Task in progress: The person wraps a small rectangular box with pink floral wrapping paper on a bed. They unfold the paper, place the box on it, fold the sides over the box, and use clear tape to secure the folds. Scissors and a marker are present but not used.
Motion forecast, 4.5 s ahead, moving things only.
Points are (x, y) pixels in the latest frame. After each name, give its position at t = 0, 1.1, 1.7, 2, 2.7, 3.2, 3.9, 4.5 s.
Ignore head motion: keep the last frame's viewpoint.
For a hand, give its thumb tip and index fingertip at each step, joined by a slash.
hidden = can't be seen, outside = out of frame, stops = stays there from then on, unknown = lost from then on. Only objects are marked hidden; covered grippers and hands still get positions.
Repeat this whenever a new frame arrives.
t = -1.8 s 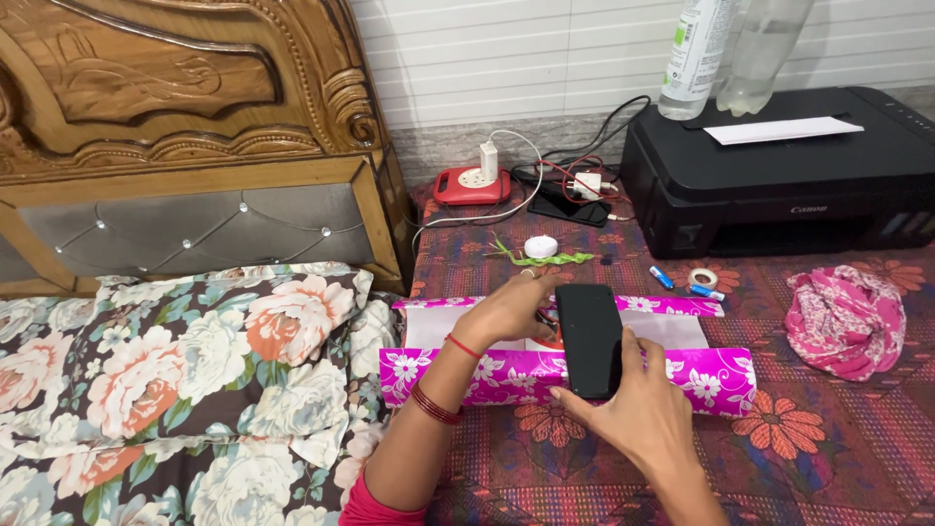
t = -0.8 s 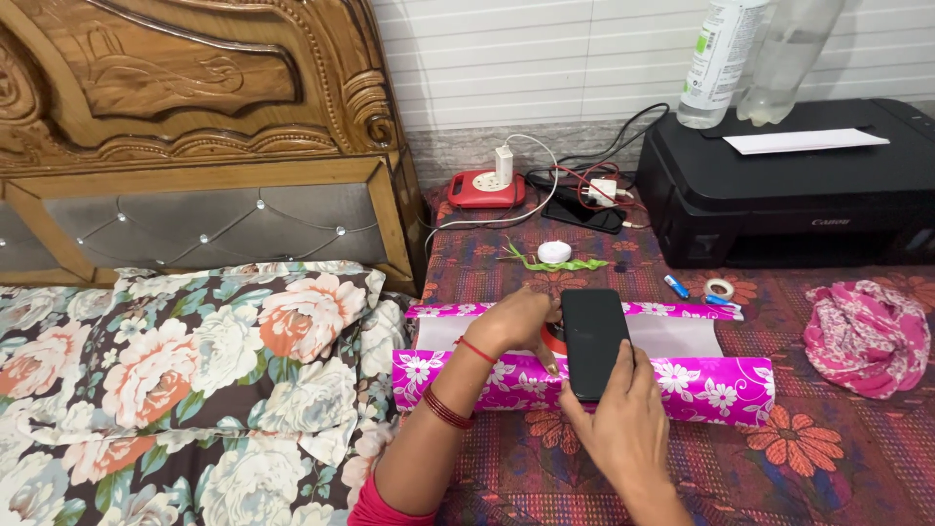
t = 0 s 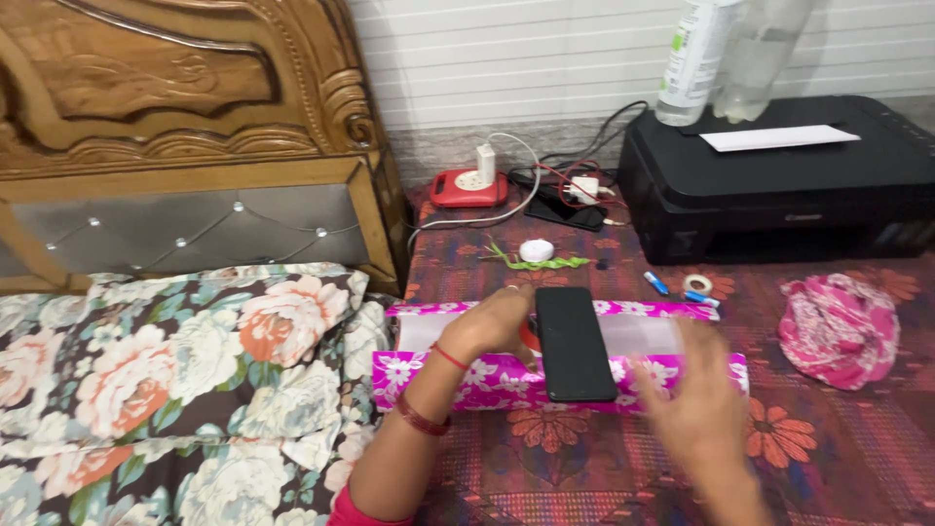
roll of clear tape: (698, 283) (754, 297) (660, 437) (642, 449) (635, 461) (632, 461) (621, 451) (635, 453)
small blue and white tube: (701, 298) (755, 310) (675, 469) (661, 465) (673, 459) (675, 456) (701, 434) (711, 452)
left hand: (528, 369)/(527, 306) (557, 346)/(554, 315) (651, 476)/(644, 445) (643, 478)/(640, 432) (650, 471)/(639, 447) (652, 465)/(642, 455) (639, 452)/(644, 443) (656, 462)/(652, 440)
right hand: (632, 361)/(681, 314) (753, 318)/(759, 300) (670, 480)/(662, 443) (670, 483)/(654, 452) (662, 480)/(650, 450) (665, 473)/(659, 435) (689, 443)/(683, 421) (667, 474)/(661, 458)

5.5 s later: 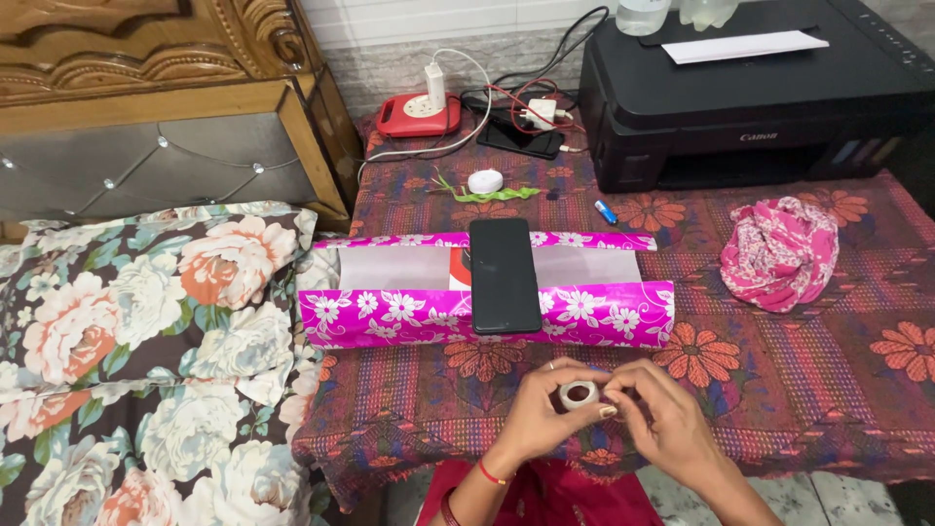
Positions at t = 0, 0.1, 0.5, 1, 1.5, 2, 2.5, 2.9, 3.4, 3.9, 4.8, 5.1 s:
roll of clear tape: (579, 394) (579, 394) (577, 398) (578, 399) (572, 417) (558, 412) (430, 275) (427, 277) (424, 256) (418, 262) (413, 258) (412, 266)
left hand: (606, 411)/(604, 380) (607, 412)/(605, 374) (593, 422)/(599, 380) (606, 407)/(602, 355) (589, 430)/(626, 398) (576, 422)/(621, 383) (455, 290)/(458, 229) (447, 284)/(435, 236) (444, 263)/(432, 211) (439, 266)/(424, 215) (433, 262)/(422, 204) (429, 264)/(418, 209)
right hand: (615, 396)/(615, 386) (621, 392)/(623, 379) (635, 383)/(636, 375) (635, 382)/(634, 377) (639, 383)/(632, 382) (639, 378)/(628, 360) (611, 182)/(607, 188) (568, 207)/(564, 208) (561, 239)/(539, 228) (503, 224)/(489, 229) (618, 249)/(606, 251) (660, 287)/(641, 266)

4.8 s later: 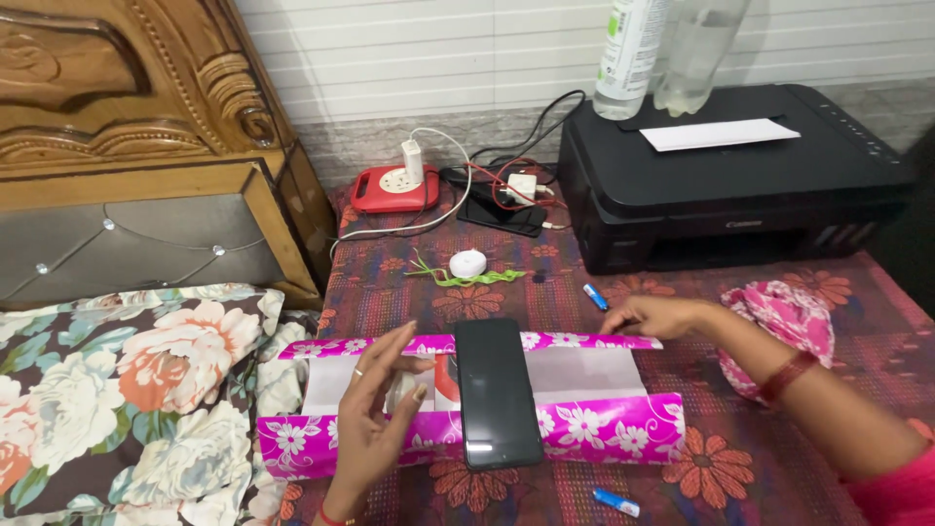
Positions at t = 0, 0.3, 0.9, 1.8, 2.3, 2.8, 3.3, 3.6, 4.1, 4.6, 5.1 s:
roll of clear tape: (397, 392) (397, 406) outside outside outside outside (752, 479) (755, 487) (771, 487) (772, 486) (773, 473)
yellow-handled scissors: hidden hidden hidden hidden (717, 465) (834, 516) (845, 509) stops
left hand: (420, 392)/(407, 326) (416, 397)/(403, 335) (525, 522)/(522, 456) outside/(616, 500) outside outside/(876, 482) (768, 500)/(802, 449) (776, 514)/(808, 459) (787, 505)/(795, 455) (777, 515)/(801, 476) (782, 497)/(782, 448)
right hand: (615, 343)/(602, 344) (664, 389)/(641, 363) (665, 439)/(663, 392) (630, 456)/(616, 400) (707, 465)/(702, 436) (796, 498)/(808, 463) (798, 469)/(812, 425) (792, 461)/(800, 420) (808, 463)/(803, 438) (829, 475)/(830, 456) (810, 498)/(808, 479)

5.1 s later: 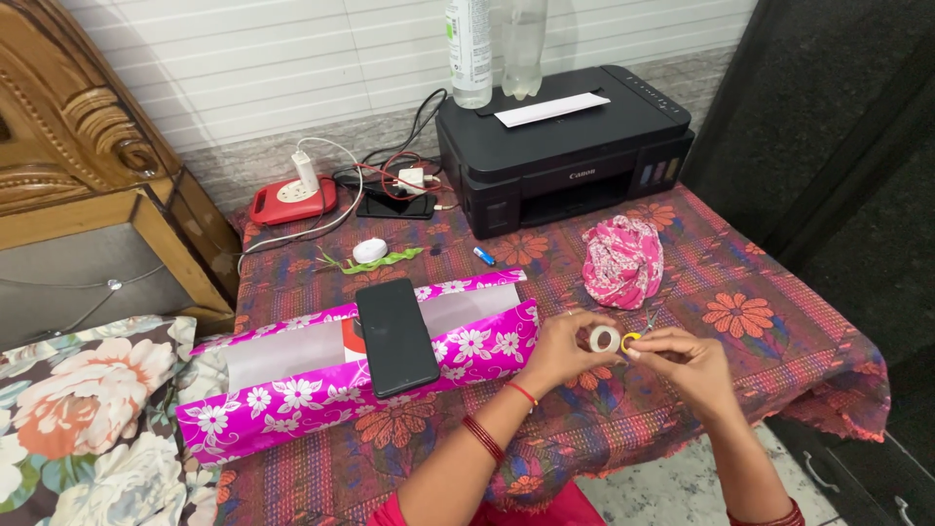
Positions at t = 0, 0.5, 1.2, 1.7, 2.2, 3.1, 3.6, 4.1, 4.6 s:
black smartphone: (396, 338) (396, 338) (396, 338) (396, 338) (396, 338) (396, 338) (381, 339) (569, 270) (583, 273)
roll of clear tape: (605, 340) (599, 336) (602, 337) (599, 336) (596, 350) stops
left hand: (617, 359)/(613, 324) (610, 353)/(616, 322) (614, 358)/(613, 320) (608, 355)/(607, 322) (606, 375)/(601, 340) (314, 352)/(315, 325) (347, 369)/(332, 303) (356, 367)/(351, 318) (357, 367)/(354, 318)
right hand: (639, 357)/(636, 344) (625, 358)/(623, 345) (626, 354)/(621, 344) (623, 362)/(613, 346) (653, 342)/(644, 333) (426, 335)/(440, 301) (345, 353)/(401, 294) (540, 273)/(591, 243) (560, 282)/(592, 260)

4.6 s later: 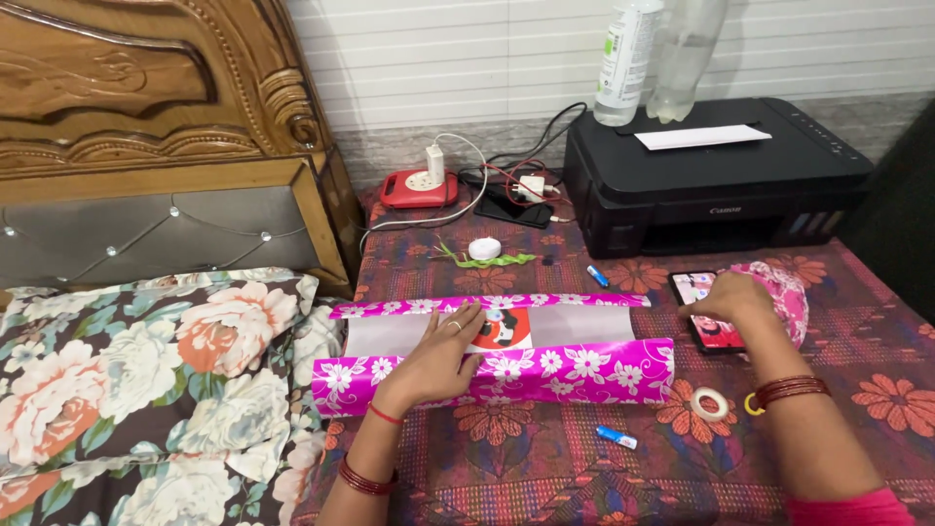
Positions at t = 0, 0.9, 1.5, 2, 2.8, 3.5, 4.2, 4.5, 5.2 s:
pink floral wrapping paper: (494, 355) (498, 355) (494, 344) (495, 345) (498, 350) (494, 377) (499, 383) (501, 383) (499, 367)
red and white box: (503, 329) (503, 329) (503, 329) (503, 329) (503, 329) (493, 345) (567, 334) (569, 335) (577, 315)
left hand: (477, 356)/(479, 309) (479, 357)/(472, 306) (475, 366)/(465, 314) (472, 365)/(465, 312) (482, 369)/(456, 311) (380, 388)/(377, 365) (392, 412)/(384, 382) (397, 411)/(384, 380) (527, 469)/(535, 444)
right hand: (681, 315)/(720, 299) (586, 327)/(587, 316) (675, 295)/(724, 264) (681, 309)/(719, 282) (639, 296)/(666, 272) (518, 384)/(487, 287) (589, 377)/(557, 275) (589, 378)/(559, 278) (651, 324)/(634, 300)

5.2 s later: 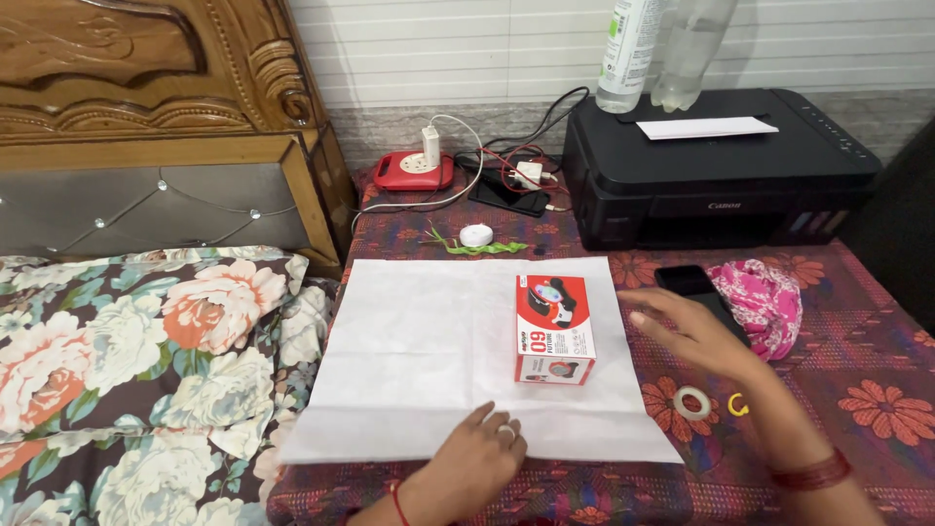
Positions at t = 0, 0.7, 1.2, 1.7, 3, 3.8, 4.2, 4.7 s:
pink floral wrapping paper: (479, 359) (487, 320) (492, 316) (484, 309) (489, 340) (489, 340) (485, 343) (482, 347)
red and white box: (554, 329) (554, 329) (550, 292) (547, 317) (547, 321) (540, 327) stops
left hand: (502, 463)/(512, 439) (509, 330)/(507, 323) (504, 326)/(503, 324) (491, 366)/(496, 354) (517, 359)/(506, 286) (445, 298)/(424, 246) (376, 287)/(347, 276) (351, 298)/(341, 301)
right hand: (635, 322)/(620, 297) (595, 336)/(588, 320) (584, 345)/(577, 332) (558, 292)/(543, 282) (574, 350)/(560, 260) (594, 282)/(603, 250) (601, 286)/(614, 254) (596, 275)/(608, 245)

